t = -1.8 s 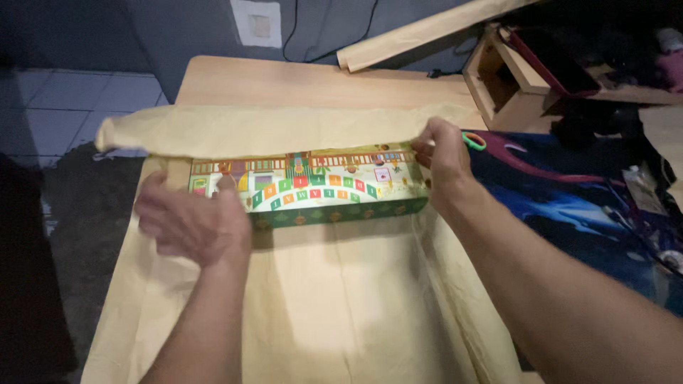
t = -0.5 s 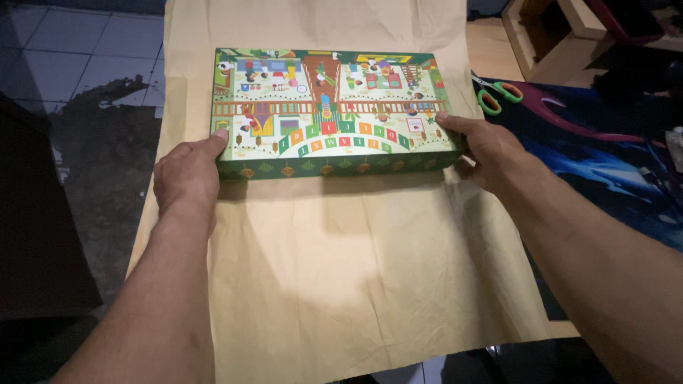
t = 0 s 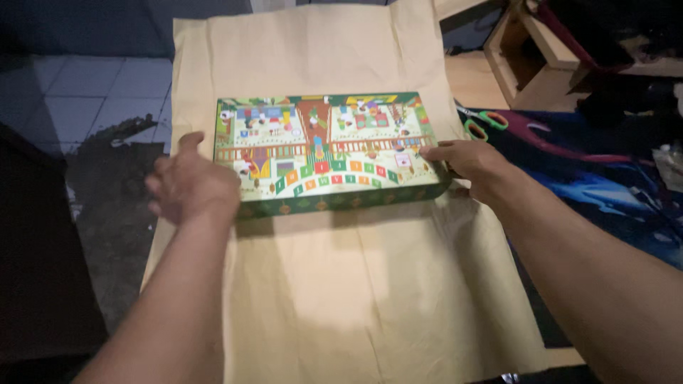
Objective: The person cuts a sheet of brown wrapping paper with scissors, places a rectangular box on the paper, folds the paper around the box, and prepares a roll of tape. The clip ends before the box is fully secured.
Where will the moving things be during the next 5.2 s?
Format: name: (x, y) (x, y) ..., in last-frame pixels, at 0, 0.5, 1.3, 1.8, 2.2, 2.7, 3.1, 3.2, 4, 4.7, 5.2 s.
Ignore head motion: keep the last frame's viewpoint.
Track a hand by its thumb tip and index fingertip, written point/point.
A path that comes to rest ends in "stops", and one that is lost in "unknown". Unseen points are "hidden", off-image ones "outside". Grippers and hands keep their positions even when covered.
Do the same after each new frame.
green illustrated rectangular box: (327, 151) (324, 150) (317, 146) (314, 144) (314, 145) (293, 152) (309, 154) stops
large brown wrapping paper sheet: (331, 222) (331, 222) (331, 222) (331, 222) (331, 222) (331, 222) (331, 222) (331, 222) (314, 209) (315, 191) (324, 218)
left hand: (225, 180)/(196, 139) (378, 178)/(341, 121) (371, 174)/(334, 120) (370, 171)/(333, 120) (370, 172)/(334, 119) (321, 184)/(306, 132) (314, 175)/(313, 142) (315, 171)/(313, 147) (314, 157)/(311, 140) (333, 160)/(311, 120) (342, 158)/(301, 123)
right hand: (423, 153)/(430, 151) (416, 164)/(430, 151) (410, 158)/(424, 156) (409, 155)/(424, 156) (410, 158)/(426, 158) (341, 68)/(350, 57) (326, 53)/(320, 51) (328, 54)/(321, 52) (322, 48)/(311, 15) (345, 26)/(341, 20) (349, 141)/(351, 145)

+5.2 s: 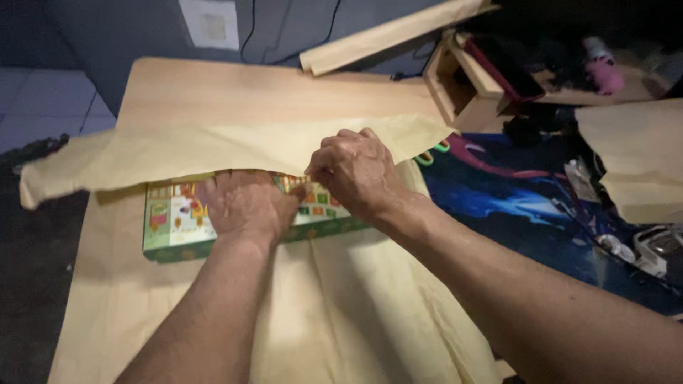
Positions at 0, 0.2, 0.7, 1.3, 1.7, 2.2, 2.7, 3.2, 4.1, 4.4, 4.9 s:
large brown wrapping paper sheet: (293, 256) (290, 253) (286, 254) (290, 245) (311, 232) (303, 235) (298, 237) (281, 240) (297, 254) (307, 252) (302, 254)
left hand: (307, 189)/(259, 153) (305, 186)/(265, 159) (175, 145)/(161, 145) (269, 188)/(188, 123) (300, 196)/(313, 162) (285, 208)/(300, 183) (283, 196)/(298, 180) (278, 233)/(271, 169) (291, 230)/(292, 179) (273, 230)/(287, 188) (294, 183)/(285, 190)
right hand: (314, 173)/(317, 177) (315, 180)/(313, 180) (315, 224)/(328, 201) (326, 210)/(317, 178) (389, 159)/(385, 152) (422, 112)/(414, 120) (372, 113)/(351, 84) (312, 200)/(288, 159) (332, 208)/(308, 174) (370, 210)/(359, 163) (302, 178)/(299, 150)

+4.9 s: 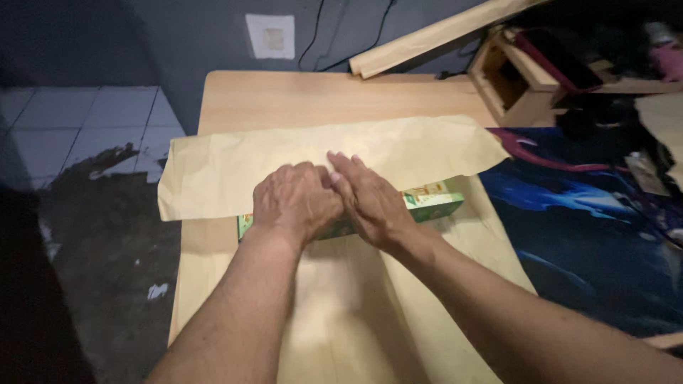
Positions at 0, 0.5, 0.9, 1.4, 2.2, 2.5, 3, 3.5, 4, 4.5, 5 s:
large brown wrapping paper sheet: (341, 247) (339, 219) (364, 203) (362, 213) (332, 223) (337, 231) (366, 227) (376, 243) (346, 274) (345, 278) (353, 279)
left hand: (335, 182)/(326, 189) (319, 166)/(313, 156) (325, 158)/(321, 124) (320, 155)/(316, 125) (310, 163)/(244, 127) (330, 182)/(326, 145) (332, 184)/(326, 150) (338, 185)/(330, 152) (356, 218)/(341, 172) (345, 232)/(340, 184) (343, 235)/(340, 187)
right hand: (342, 177)/(339, 152) (330, 165)/(336, 134) (335, 165)/(335, 133) (387, 148)/(413, 123) (335, 172)/(339, 139) (335, 171)/(339, 139) (390, 177)/(402, 147) (375, 229)/(383, 183) (370, 233)/(363, 188) (404, 227)/(423, 184) (394, 233)/(411, 183)

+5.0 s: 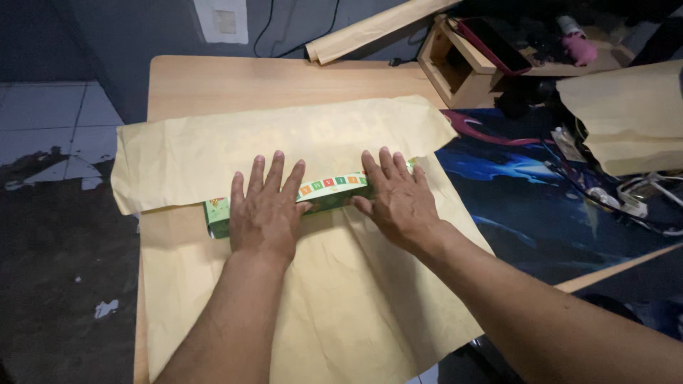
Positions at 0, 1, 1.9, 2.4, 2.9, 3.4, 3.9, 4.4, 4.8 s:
large brown wrapping paper sheet: (320, 226) (348, 185) (374, 179) stops
small orange tape roll: hidden hidden hidden (584, 193) (510, 157) (493, 157) (501, 82) (538, 48) (551, 21)
left hand: (307, 207)/(300, 161) (379, 139)/(368, 143) (503, 152)/(489, 149) (527, 179)/(516, 175) (493, 175)/(484, 174) (473, 163)/(469, 161) (501, 81)/(492, 79) (541, 60)/(527, 59) (555, 35)/(534, 38)
right hand: (355, 201)/(367, 153) (403, 151)/(391, 150) (570, 197)/(584, 188) (590, 206)/(586, 191) (532, 190)/(535, 162) (489, 176)/(495, 158) (496, 101)/(488, 93) (560, 40)/(532, 34) (579, 15)/(544, 15)

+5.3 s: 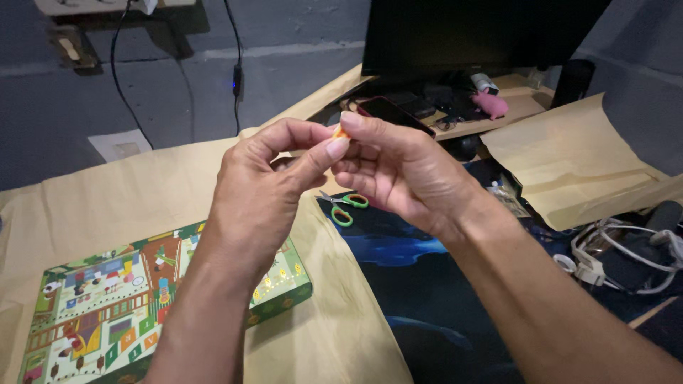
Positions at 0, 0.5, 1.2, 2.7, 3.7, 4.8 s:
small orange tape roll: (341, 133) (335, 131) (311, 130) (334, 145) (319, 116) (338, 138)
left hand: (342, 144)/(338, 145) (334, 142)/(330, 142) (316, 140)/(304, 146) (321, 140)/(340, 150) (323, 128)/(316, 122) (333, 143)/(339, 152)
right hand: (355, 113)/(338, 133) (350, 113)/(333, 136) (324, 132)/(319, 132) (353, 121)/(331, 123) (336, 122)/(330, 109) (349, 128)/(345, 126)

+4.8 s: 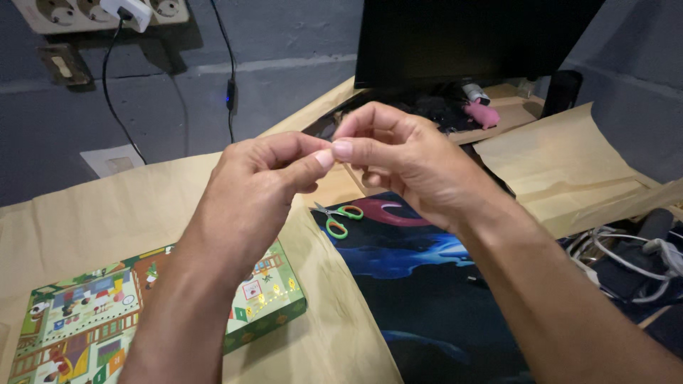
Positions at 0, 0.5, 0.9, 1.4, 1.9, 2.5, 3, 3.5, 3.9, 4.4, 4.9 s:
small orange tape roll: (332, 153) (343, 159) (340, 160) (338, 164) (341, 168) (333, 161) (333, 162) (330, 165) (336, 155) (341, 160) (334, 140)
left hand: (327, 158)/(333, 166) (333, 153)/(345, 168) (330, 155)/(342, 171) (323, 155)/(339, 168) (328, 156)/(343, 167) (331, 159)/(342, 165) (326, 160)/(338, 167) (326, 143)/(347, 165) (323, 135)/(327, 142) (329, 134)/(345, 135) (346, 150)/(338, 119)
right hand: (343, 143)/(339, 141) (358, 141)/(354, 146) (357, 149)/(353, 148) (350, 152)/(350, 155) (355, 160)/(350, 155) (357, 156)/(342, 145) (354, 157)/(341, 149) (348, 148)/(350, 154) (355, 143)/(346, 150) (347, 142)/(344, 166) (361, 123)/(335, 139)

